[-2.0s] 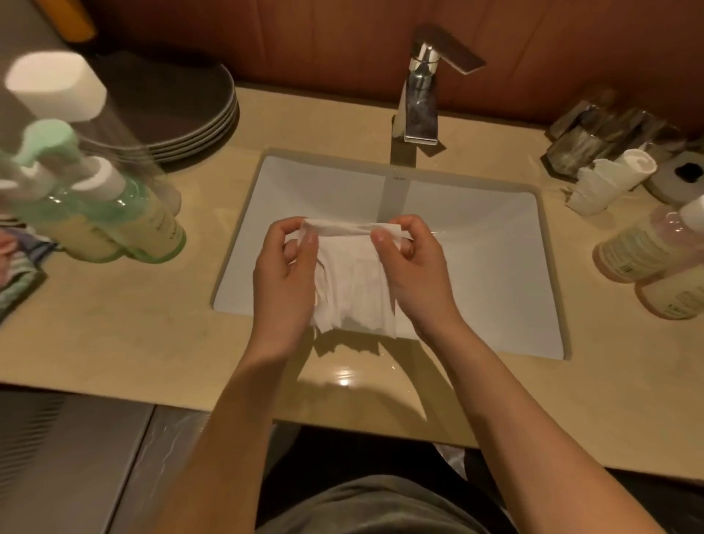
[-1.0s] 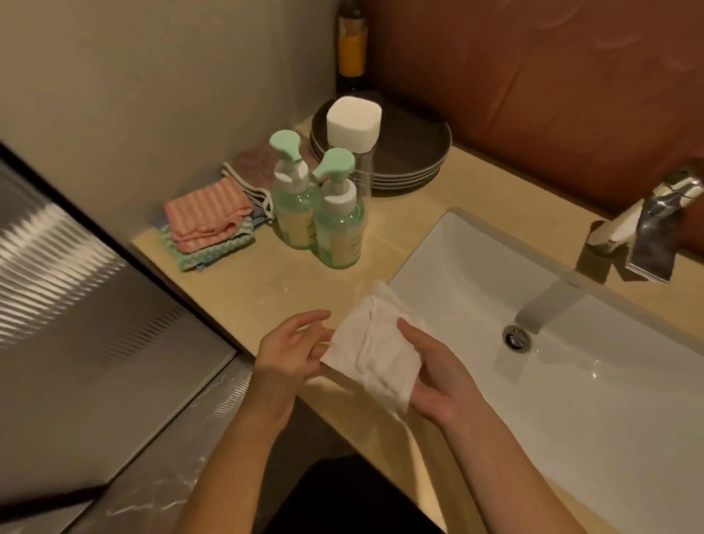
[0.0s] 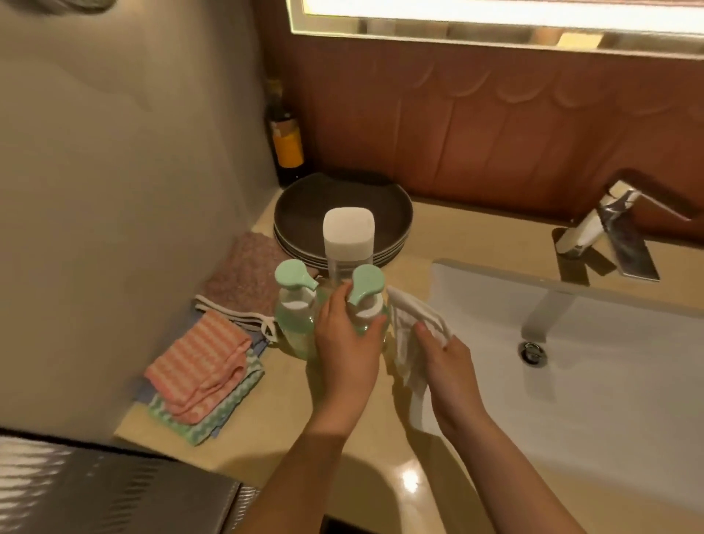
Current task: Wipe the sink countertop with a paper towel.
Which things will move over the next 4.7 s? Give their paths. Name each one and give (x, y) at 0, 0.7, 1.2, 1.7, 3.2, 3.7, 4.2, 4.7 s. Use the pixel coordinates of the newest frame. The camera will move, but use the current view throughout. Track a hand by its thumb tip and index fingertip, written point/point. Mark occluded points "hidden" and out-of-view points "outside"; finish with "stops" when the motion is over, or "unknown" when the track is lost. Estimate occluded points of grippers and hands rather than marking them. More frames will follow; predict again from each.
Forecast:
white paper towel: (412, 330) (523, 231) (504, 239) (436, 282) (521, 238) (527, 225) (515, 247) (412, 331)
green pump bottle: (366, 310) (467, 201) (466, 193) stops
green pump bottle: (298, 314) (298, 314) (298, 314) (298, 314) (432, 218) (446, 202) (439, 211) (439, 211)
tall clear bottle with white cap: (349, 248) (349, 248) (349, 248) (349, 248) (515, 216) (527, 196) stops
left hand: (382, 309)/(358, 278) (487, 195)/(469, 176) (482, 185)/(454, 149) (453, 269)/(461, 247) (463, 233)/(406, 185) (467, 213)/(428, 177) (460, 217)/(435, 191) (402, 322)/(406, 325)
right hand: (422, 323)/(408, 319) (532, 227)/(524, 226) (521, 239)/(508, 231) (422, 274)/(418, 262) (491, 227)/(523, 213) (506, 205)/(537, 190) (520, 207)/(552, 196) (423, 282)/(416, 269)

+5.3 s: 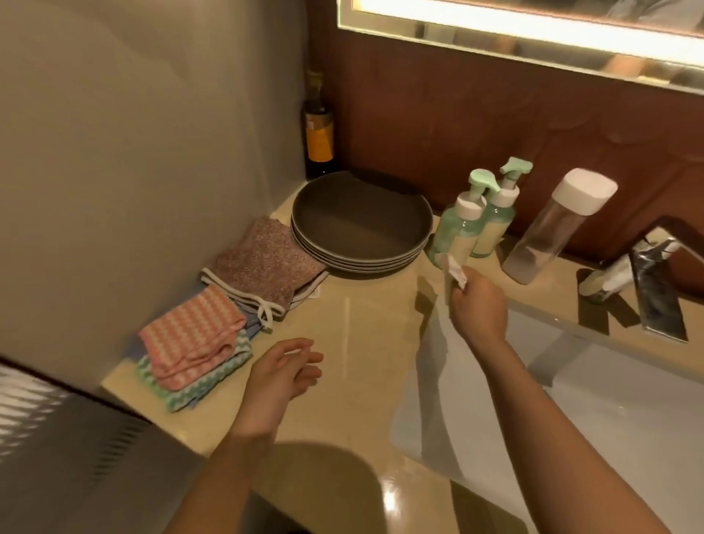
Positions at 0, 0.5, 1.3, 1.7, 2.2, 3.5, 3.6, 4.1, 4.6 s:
white paper towel: (454, 271) (330, 361) (310, 351) (371, 324) (375, 330) (293, 434) (301, 375) (299, 471) (348, 360)
left hand: (307, 350)/(316, 344) (288, 374)/(289, 364) (287, 356)/(294, 304) (282, 349)/(294, 307) (275, 338)/(290, 306) (203, 380)/(192, 337) (204, 379)/(195, 337) (206, 377)/(193, 342) (248, 374)/(232, 338)
right hand: (459, 282)/(451, 283) (337, 398)/(327, 373) (307, 388)/(295, 377) (381, 347)/(365, 322) (388, 369)/(376, 337) (329, 445)/(295, 435) (329, 398)/(302, 376) (327, 515)/(287, 483) (347, 384)/(340, 343)

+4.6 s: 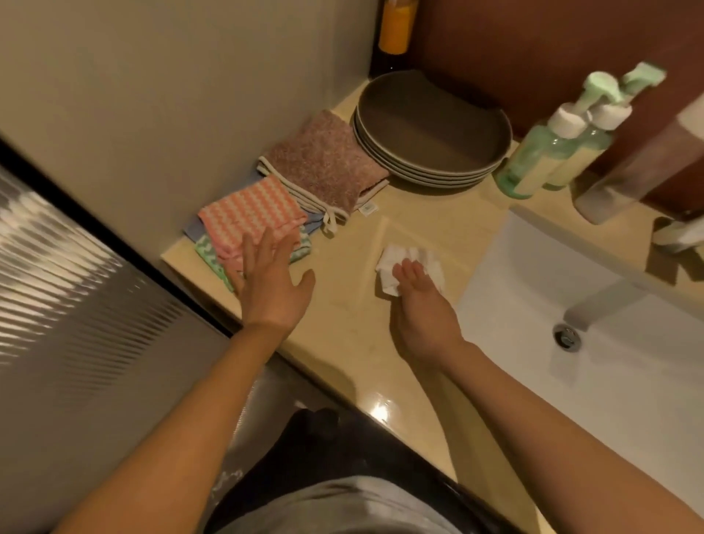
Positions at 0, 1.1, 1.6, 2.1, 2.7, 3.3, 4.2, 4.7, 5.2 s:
white paper towel: (407, 270) (381, 360) (472, 456) (466, 451) (463, 380) (560, 475) outside outside outside
left hand: (309, 268)/(294, 231) (370, 386)/(380, 349) (427, 471)/(453, 428) (451, 512)/(468, 456) (469, 427)/(466, 366) (562, 518)/(554, 479) outside outside/(627, 514) outside
right hand: (403, 292)/(401, 253) (492, 409)/(473, 394) (614, 470)/(588, 455) (498, 529)/(481, 466) (467, 422)/(455, 364) outside/(569, 482) outside outside/(653, 533) outside/(591, 531)

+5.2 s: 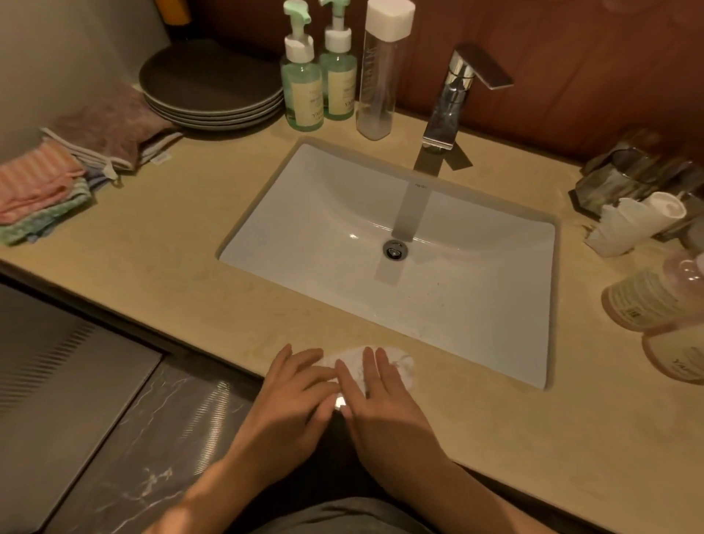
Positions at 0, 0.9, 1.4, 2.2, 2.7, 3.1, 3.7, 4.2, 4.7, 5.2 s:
white paper towel: (374, 369) (414, 355) (561, 428) (632, 494) (546, 456) (655, 409) outside (569, 439) (604, 350) (625, 345)
pink pump bottle: (655, 293) (655, 293) (655, 293) (655, 293) (655, 293) (655, 293) (655, 293) (655, 293) (655, 293) (671, 278)
left hand: (330, 394)/(341, 386) (396, 328)/(404, 332) (444, 349)/(445, 364) (493, 373)/(497, 385) (549, 370)/(548, 381) (538, 381)/(537, 388) (590, 394)/(577, 403) (573, 376)/(567, 391) (606, 323)/(617, 325) (698, 316)/outside
right hand: (349, 405)/(351, 372) (361, 383)/(382, 365) (530, 429)/(546, 400) (599, 477)/(613, 453) (529, 475)/(519, 446) (622, 399)/(636, 378) outside (531, 444)/(530, 436) (573, 356)/(588, 329) (578, 342)/(593, 325)

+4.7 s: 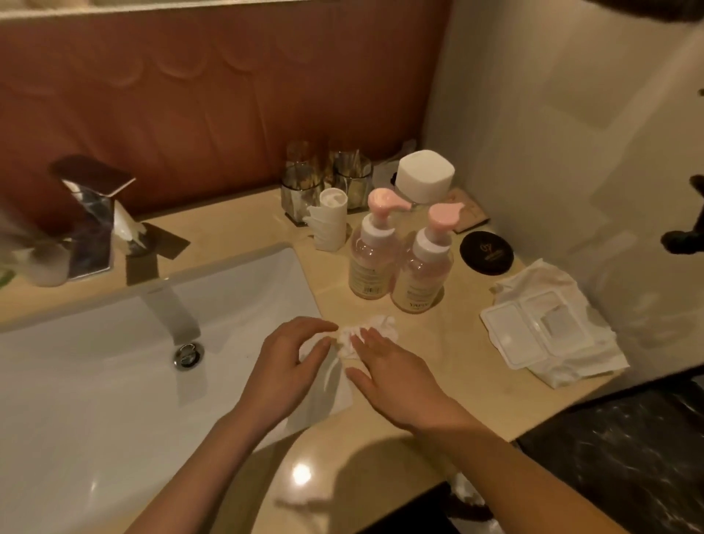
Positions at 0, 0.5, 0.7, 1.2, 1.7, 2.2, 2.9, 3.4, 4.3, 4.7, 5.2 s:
white paper towel: (365, 336) (376, 319) (372, 307) (407, 339) (411, 302) (423, 264) (406, 287) (323, 278) (388, 339) (380, 320) (407, 304)
pink pump bottle: (374, 253) (376, 239) (379, 240) (377, 248) (393, 227) (414, 199) (409, 207) stops
pink pump bottle: (425, 268) (425, 268) (425, 268) (425, 268) (436, 249) (454, 214) stops
clear bottle with square white cap: (420, 193) (420, 193) (420, 193) (420, 193) (431, 177) (439, 148) (448, 147) stops
left hand: (333, 333)/(343, 327) (391, 271)/(365, 212) (395, 270)/(383, 222) (399, 271)/(385, 227) (412, 249)/(396, 211) (430, 220)/(416, 187) (363, 242)/(372, 228) (257, 360)/(273, 350) (396, 384)/(378, 340) (386, 371)/(377, 327) (405, 359)/(396, 329)
right hand: (346, 362)/(349, 325) (344, 347)/(352, 317) (341, 328)/(349, 311) (390, 369)/(396, 357) (389, 333)/(400, 324) (400, 277)/(415, 249) (386, 308)/(390, 277) (307, 303)/(310, 270) (378, 381)/(373, 351) (358, 362)/(361, 318) (384, 335)/(396, 302)

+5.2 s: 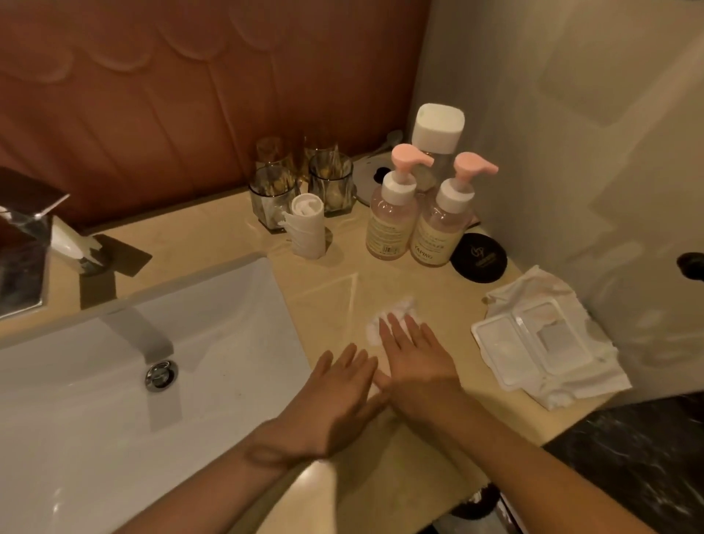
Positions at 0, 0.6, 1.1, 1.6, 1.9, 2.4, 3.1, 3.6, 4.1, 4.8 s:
white paper towel: (392, 322) (291, 368) (287, 361) (311, 308) (322, 336) (288, 283) (333, 401) (315, 319) (360, 272) (373, 372)
left hand: (388, 391)/(380, 351) (246, 308)/(264, 301) (291, 363)/(291, 348) (276, 311)/(276, 289) (251, 350)/(262, 336) (248, 346)/(259, 333) (243, 338)/(257, 325) (251, 327)/(264, 318) (290, 310)/(300, 305) (365, 342)/(374, 331)
right hand: (367, 359)/(380, 318) (288, 439)/(303, 406) (302, 412)/(294, 381) (331, 311)/(318, 301) (326, 356)/(330, 342) (294, 280)/(296, 281) (353, 411)/(349, 403) (323, 327)/(324, 331) (364, 276)/(360, 278) (384, 378)/(367, 371)

